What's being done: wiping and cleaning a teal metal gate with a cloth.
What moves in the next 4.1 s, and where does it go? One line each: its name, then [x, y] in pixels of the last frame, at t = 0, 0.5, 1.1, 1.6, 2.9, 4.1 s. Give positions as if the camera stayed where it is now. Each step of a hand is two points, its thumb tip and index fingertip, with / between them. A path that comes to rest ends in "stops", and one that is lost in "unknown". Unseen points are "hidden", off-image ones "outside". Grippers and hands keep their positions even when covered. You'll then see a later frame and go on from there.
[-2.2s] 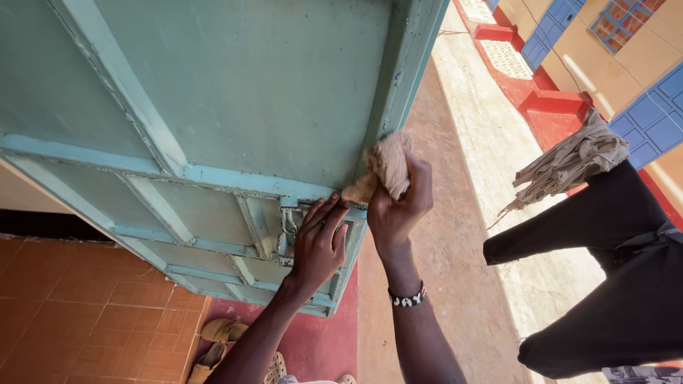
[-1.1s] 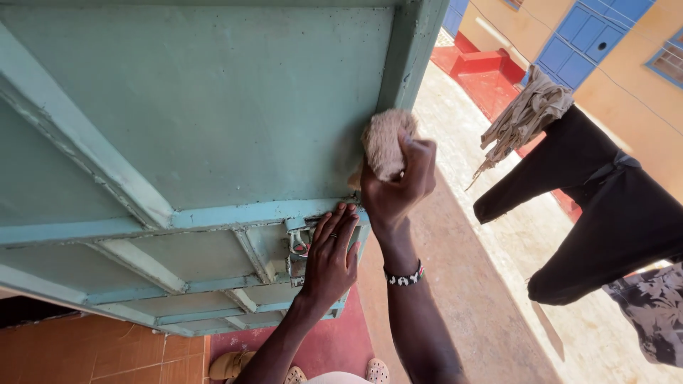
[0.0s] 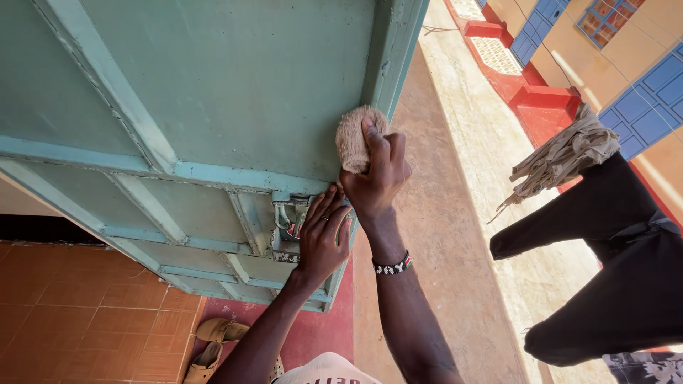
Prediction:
beige cleaning cloth: [357, 138] [365, 123] [368, 141] [317, 120] hidden [374, 94]
left hand: [347, 217]/[347, 206] [343, 217]/[347, 205] [343, 219]/[345, 206] [325, 127]/[304, 103] unknown
right hand: [355, 145]/[367, 121] [355, 124]/[379, 106] [364, 147]/[382, 122] [337, 187]/[355, 115] [371, 116]/[409, 80] [372, 124]/[409, 88]

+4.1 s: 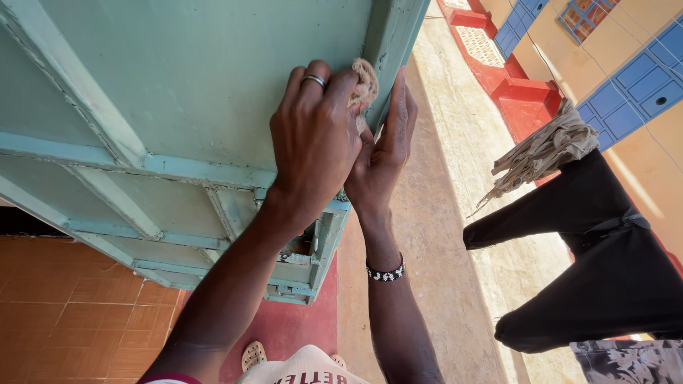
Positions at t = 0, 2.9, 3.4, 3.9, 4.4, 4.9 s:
beige cleaning cloth: [362, 85] [358, 161] [354, 174] [341, 185] [339, 190] [346, 188]
right hand: [359, 118]/[400, 79] [367, 152]/[374, 123] [357, 167]/[364, 149] [356, 182]/[359, 159] [345, 189]/[358, 169] [349, 179]/[368, 159]

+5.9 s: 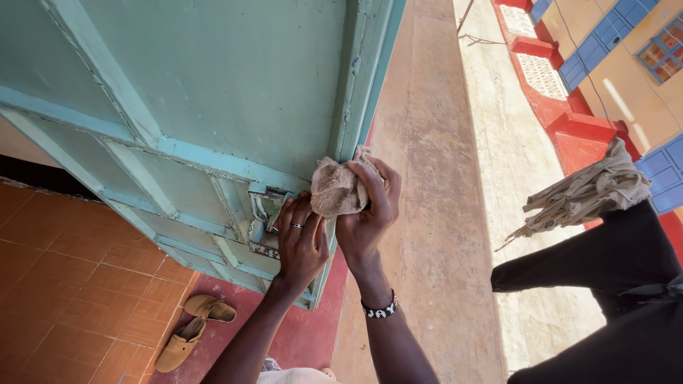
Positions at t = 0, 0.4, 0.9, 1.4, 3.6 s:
beige cleaning cloth: [340, 187] [345, 178] [355, 93] [350, 83] hidden
left hand: [321, 220]/[321, 203] [328, 229]/[326, 209] [282, 154]/[275, 133] [314, 5]/outside outside
right hand: [345, 181]/[354, 163] [342, 166]/[372, 150] [347, 74]/[375, 53] [343, 61]/[373, 45] unknown

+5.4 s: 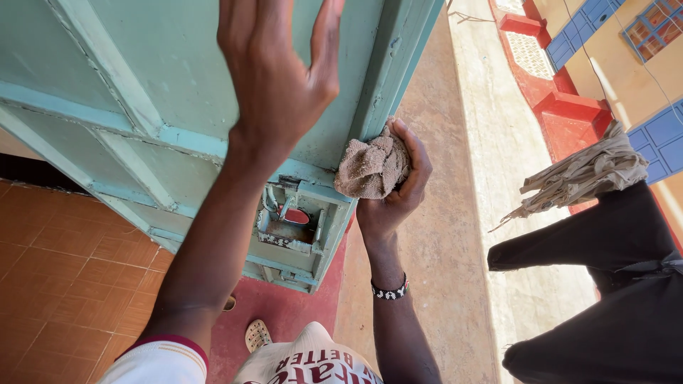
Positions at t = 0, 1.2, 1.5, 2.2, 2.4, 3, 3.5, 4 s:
beige cleaning cloth: [371, 166] [386, 171] [369, 182] [373, 174] [372, 176] [340, 183] [366, 168] [362, 152]
right hand: [356, 152]/[408, 132] [387, 156]/[405, 135] [373, 173]/[385, 146] [370, 163]/[388, 145] [369, 163]/[387, 145] [358, 179]/[384, 148] [373, 168]/[401, 141] [374, 149]/[390, 128]

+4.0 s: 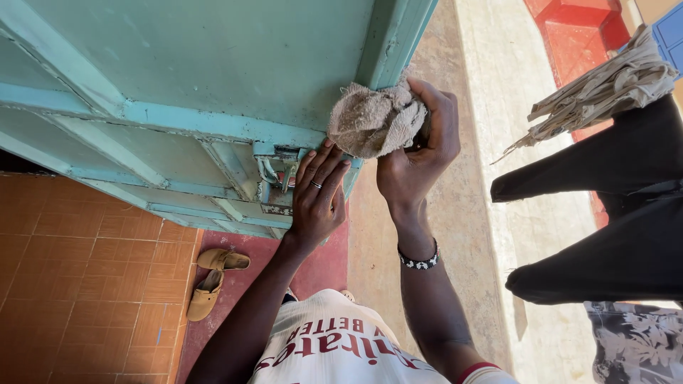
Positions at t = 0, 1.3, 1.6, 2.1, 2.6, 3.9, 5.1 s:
beige cleaning cloth: [375, 119] [370, 150] [353, 155] [359, 141] [363, 144] [359, 143] [365, 142]
left hand: [337, 178]/[346, 160] [335, 178]/[346, 159] [338, 173]/[338, 147] [337, 176]/[341, 155] [330, 175]/[339, 160] [330, 182]/[341, 169] [351, 188]/[341, 157]
right hand: [388, 115]/[407, 88] [374, 139]/[389, 118] [366, 166]/[383, 123] [371, 147]/[385, 121] [363, 140]/[381, 122] [357, 143]/[383, 117] [378, 137]/[380, 138]

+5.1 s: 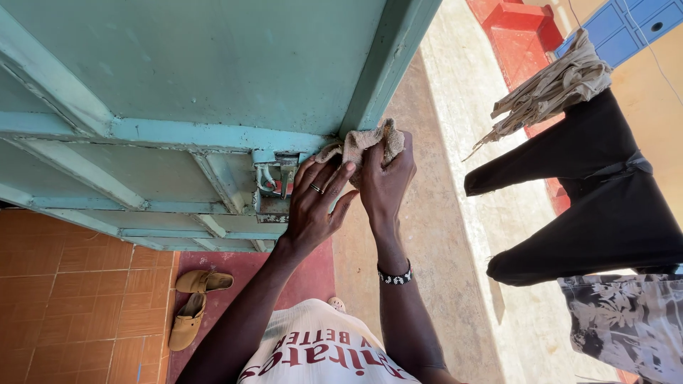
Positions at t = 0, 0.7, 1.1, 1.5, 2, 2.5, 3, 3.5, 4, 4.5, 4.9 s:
beige cleaning cloth: [366, 144] [368, 192] [354, 201] [377, 214] [419, 171] [414, 103] [447, 33] [437, 38] [415, 89] [383, 118] [379, 111]
left hand: [355, 190]/[345, 161] [359, 180]/[354, 169] [349, 157]/[356, 151] [374, 184]/[373, 183] [346, 185]/[344, 169] [343, 196]/[345, 172] [343, 197]/[343, 174] [338, 197]/[341, 178] stops
right hand: [379, 139]/[379, 139] [391, 174]/[375, 172] [372, 192]/[362, 163] [410, 184]/[382, 167] [454, 141]/[463, 122] [402, 111]/[466, 88] [409, 34]/[500, 7] [401, 29]/[487, 12] [405, 81]/[453, 63] [358, 97]/[405, 100] [360, 103]/[392, 115]

